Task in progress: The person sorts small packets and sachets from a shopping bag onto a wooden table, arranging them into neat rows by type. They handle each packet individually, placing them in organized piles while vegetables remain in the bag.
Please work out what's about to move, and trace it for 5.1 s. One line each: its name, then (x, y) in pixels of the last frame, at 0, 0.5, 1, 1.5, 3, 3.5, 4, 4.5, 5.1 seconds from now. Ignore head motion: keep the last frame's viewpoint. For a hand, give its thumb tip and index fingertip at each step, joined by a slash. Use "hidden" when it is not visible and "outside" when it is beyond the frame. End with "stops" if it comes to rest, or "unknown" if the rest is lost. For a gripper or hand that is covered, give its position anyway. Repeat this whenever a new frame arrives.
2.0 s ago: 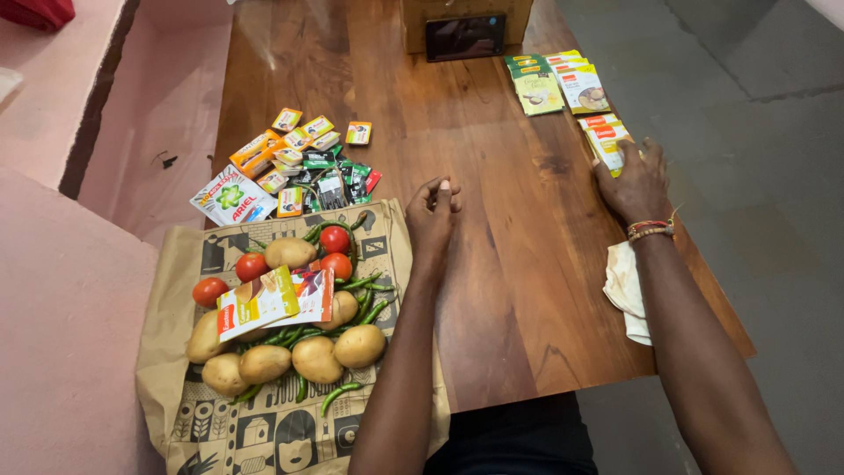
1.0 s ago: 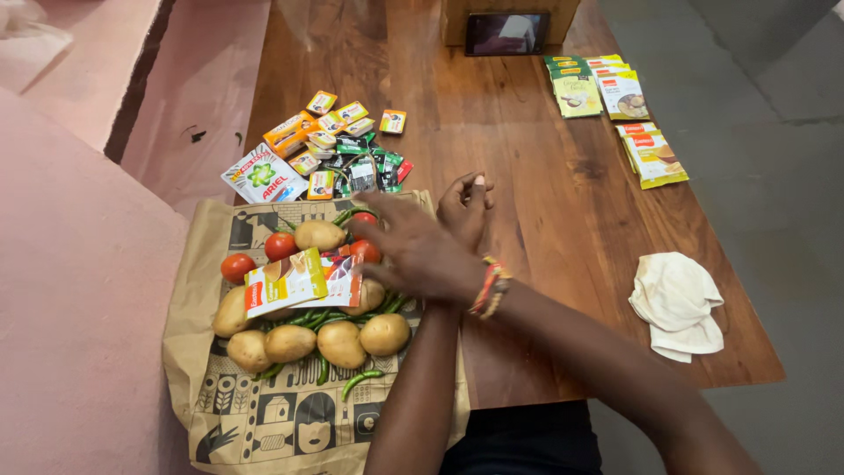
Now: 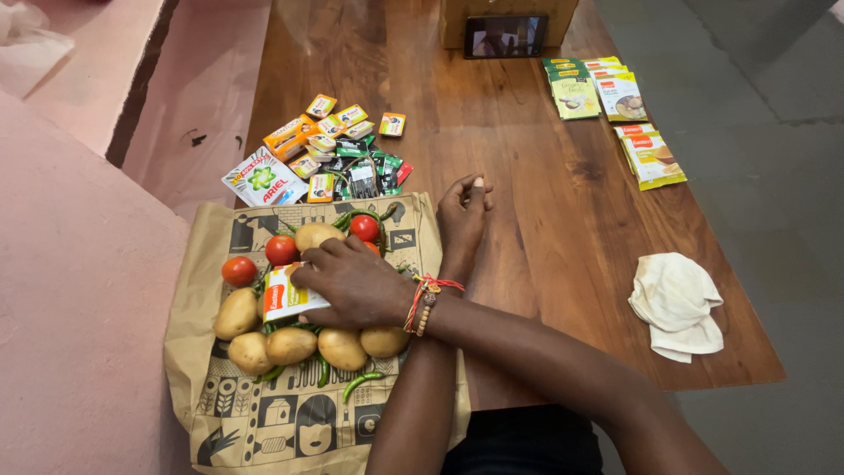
yellow and white spice packet: (290, 293) (306, 270) (479, 137) (617, 129) (660, 163) (660, 163) (671, 177) stops
right hand: (309, 321)/(300, 281) (315, 305)/(310, 248) (479, 173)/(497, 119) (601, 146)/(630, 124) (635, 175)/(669, 159) (635, 176)/(672, 161) (584, 161)/(625, 132) (355, 316)/(339, 252) (342, 323)/(320, 264)

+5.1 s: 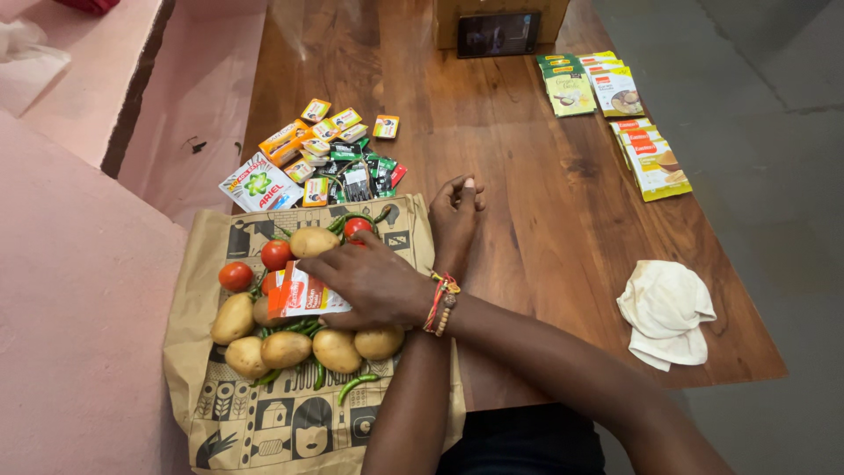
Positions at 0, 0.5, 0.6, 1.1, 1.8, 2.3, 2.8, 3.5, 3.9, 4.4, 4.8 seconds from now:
red and white masala packet: (303, 293) (396, 184) (439, 152) (537, 143) (582, 139) (584, 134) (586, 132) (592, 140) stops
red and white masala packet: (305, 281) (305, 281) (305, 281) (305, 281) (305, 281) (305, 281) (305, 281) (305, 281) (283, 287) (369, 179) (507, 154)
left hand: (470, 183)/(474, 180) (409, 204)/(432, 181) (449, 179)/(455, 173) (461, 181)/(460, 175) (463, 180)/(462, 175) (463, 181)/(463, 176) (462, 180)/(463, 175) (463, 187)/(463, 180) (464, 185)/(465, 180) (433, 194)/(451, 181) (461, 183)/(462, 178)
right hand: (329, 321)/(306, 264) (408, 219)/(415, 165) (444, 185)/(458, 141) (525, 160)/(548, 151) (567, 158)/(582, 147) (575, 155)/(581, 148) (562, 152)/(586, 136) (327, 307)/(310, 268) (314, 301)/(307, 286) (378, 198)/(368, 177) (511, 170)/(516, 161)

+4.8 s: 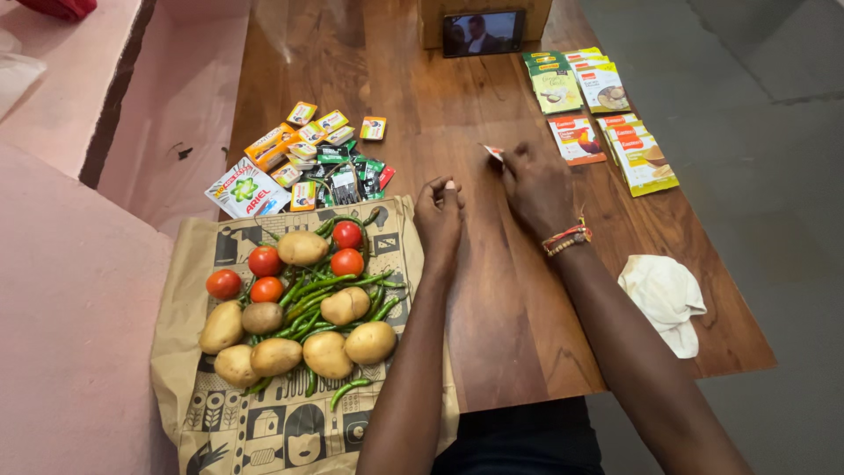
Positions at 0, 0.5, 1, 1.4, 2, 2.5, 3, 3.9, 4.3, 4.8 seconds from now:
red and white masala packet: (494, 154) (510, 167) (515, 167) (528, 159) (476, 168) (474, 178) (536, 137) (579, 144) (581, 143) (583, 156)
left hand: (451, 184)/(452, 179) (454, 184)/(455, 179) (453, 183)/(453, 178) (453, 184)/(454, 178) (479, 185)/(481, 180) (459, 186)/(471, 184) stops
right hand: (500, 169)/(505, 161) (502, 184)/(526, 150) (512, 181)/(530, 152) (531, 161)/(538, 164) (495, 183)/(496, 171) (475, 211)/(478, 172) (530, 163)/(547, 138) (563, 164)/(580, 151) (564, 163)/(586, 151) (449, 351)/(429, 327)

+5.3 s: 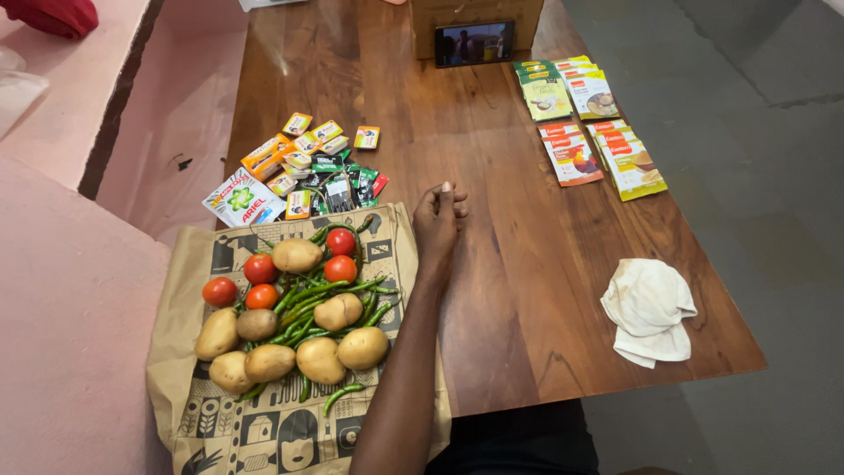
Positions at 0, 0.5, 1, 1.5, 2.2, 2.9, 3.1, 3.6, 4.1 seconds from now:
small orange and white soap bar: (367, 137) (367, 137) (367, 137) (367, 137) (395, 135) (448, 122) (444, 120) (421, 100) (417, 88)
left hand: (446, 187)/(456, 187) (449, 187)/(458, 187) (438, 201)/(447, 191) (416, 192)/(429, 194) (404, 192)/(402, 191) (411, 195)/(414, 194) (411, 194)/(416, 194) (410, 193)/(417, 193) (413, 189)/(422, 191)
right hand: outside/(404, 454) outside (357, 256)/(355, 245) (386, 162)/(379, 147) (393, 148)/(403, 140) (446, 139)/(451, 123) (440, 137)/(446, 122) (414, 127)/(423, 106) (405, 116)/(416, 94)

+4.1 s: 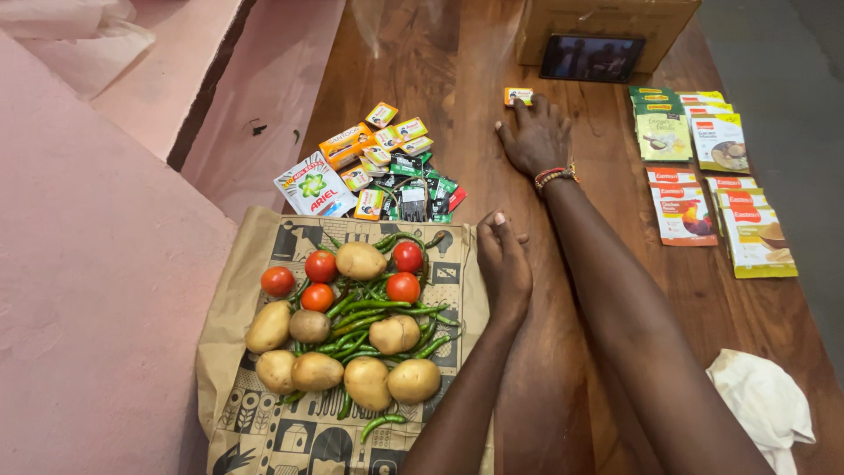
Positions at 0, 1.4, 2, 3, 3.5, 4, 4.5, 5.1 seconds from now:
small orange and white soap bar: (518, 96) (475, 97) (475, 99) (473, 101) stops
bunch of orange and yellow soaps with sachets: (376, 145) (376, 145) (376, 145) (376, 145) (376, 145) (376, 145) (356, 142) (390, 140)
left hand: (501, 216)/(507, 217) (503, 214)/(509, 212) (502, 214)/(509, 212) (502, 212)/(510, 211) (508, 222)/(504, 207) (552, 250)/(544, 239) (561, 270)/(545, 252) (570, 279)/(555, 243)
right hand: (499, 126)/(515, 102) (466, 131)/(473, 104) (465, 133)/(473, 105) (461, 132)/(475, 99) (456, 130)/(458, 114) (386, 166)/(385, 132) (341, 170)/(340, 110) (355, 171)/(347, 130)

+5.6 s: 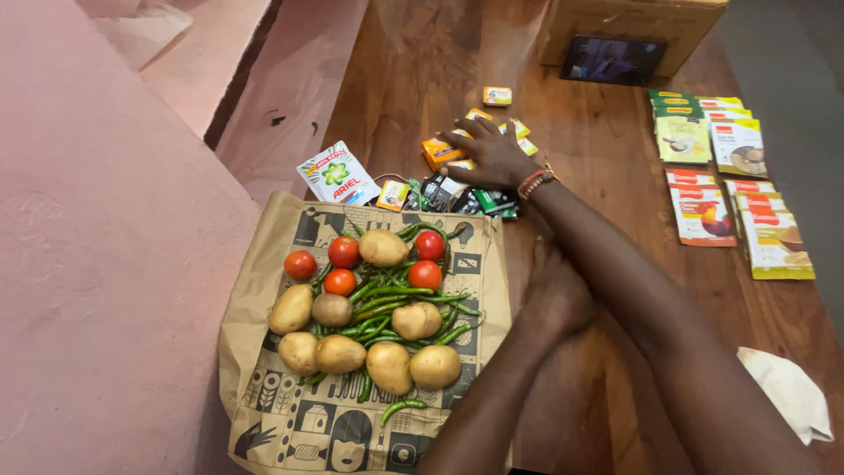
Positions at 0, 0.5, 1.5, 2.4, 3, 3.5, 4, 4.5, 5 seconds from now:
bunch of orange and yellow soaps with sachets: (477, 148) (560, 180) (581, 325) stops
bunch of black and green sachets: (446, 195) (462, 207) (462, 207) (439, 196) (433, 187) (445, 188) (440, 188) (440, 180) (443, 194)
left hand: (606, 285)/(597, 234) (568, 225)/(572, 213) (501, 205)/(494, 193) (501, 208)/(489, 188) (499, 208)/(489, 189) (499, 209)/(494, 189) stops
right hand: (445, 176)/(442, 136) (526, 210)/(524, 163) (550, 249)/(543, 210) (451, 197)/(439, 177) (450, 183)/(446, 168) (482, 183)/(461, 169) (439, 207)/(429, 167) (455, 189)/(453, 162) (448, 175)/(444, 160)

